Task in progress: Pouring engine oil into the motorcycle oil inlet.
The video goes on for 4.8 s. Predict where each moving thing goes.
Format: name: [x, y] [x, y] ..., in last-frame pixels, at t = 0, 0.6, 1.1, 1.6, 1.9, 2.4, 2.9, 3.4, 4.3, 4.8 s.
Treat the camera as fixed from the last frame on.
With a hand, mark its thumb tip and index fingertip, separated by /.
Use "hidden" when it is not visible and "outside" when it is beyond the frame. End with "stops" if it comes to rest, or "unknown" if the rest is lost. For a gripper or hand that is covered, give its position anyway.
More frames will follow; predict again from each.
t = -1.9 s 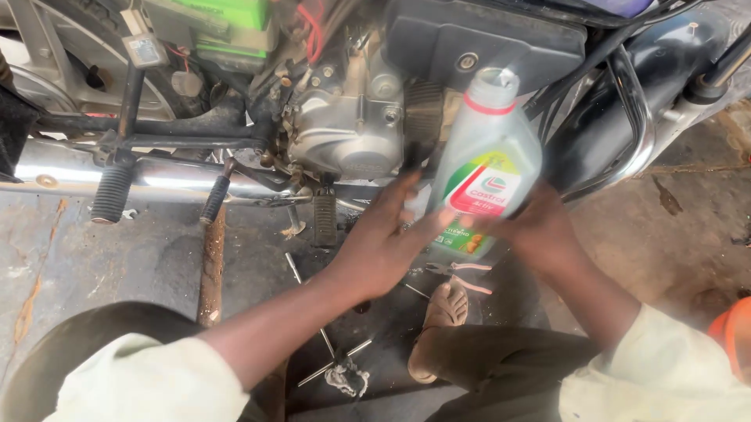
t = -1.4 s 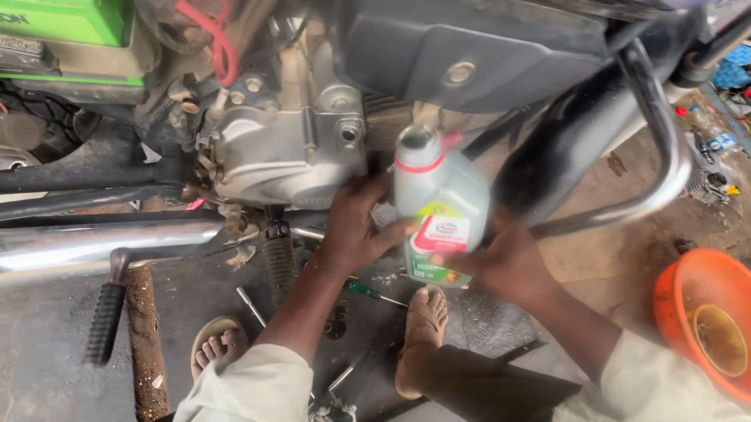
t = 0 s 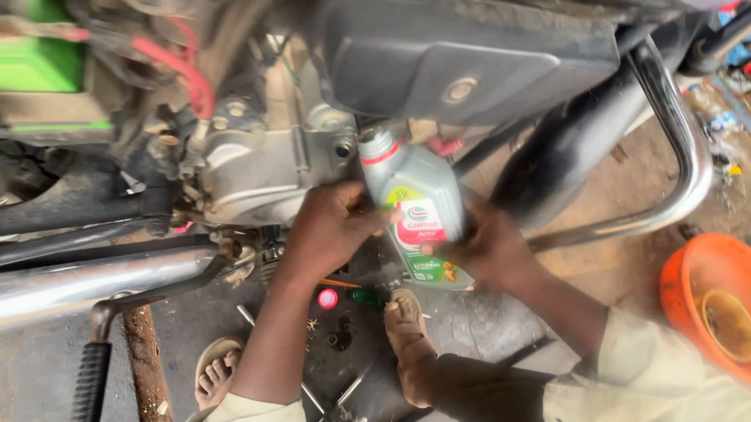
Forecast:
silver Castrol oil bottle: [418, 209] [411, 200] [419, 197] [413, 197] stops
left hand: [398, 213]/[384, 209] [386, 207]/[373, 200] [391, 213]/[373, 198] [384, 205]/[373, 194] [380, 205]/[373, 193] [376, 202]/[371, 200] [375, 203]/[370, 201] [375, 204]/[370, 197] [375, 204]/[368, 206] [374, 204]/[369, 198]
right hand: [426, 250]/[433, 194] [428, 237]/[434, 173] [437, 232]/[447, 168] [432, 230]/[444, 150] [436, 228]/[450, 149] [430, 226]/[446, 141] [429, 227]/[448, 142] [427, 226]/[442, 143] [428, 223]/[441, 141] [434, 222]/[444, 142]

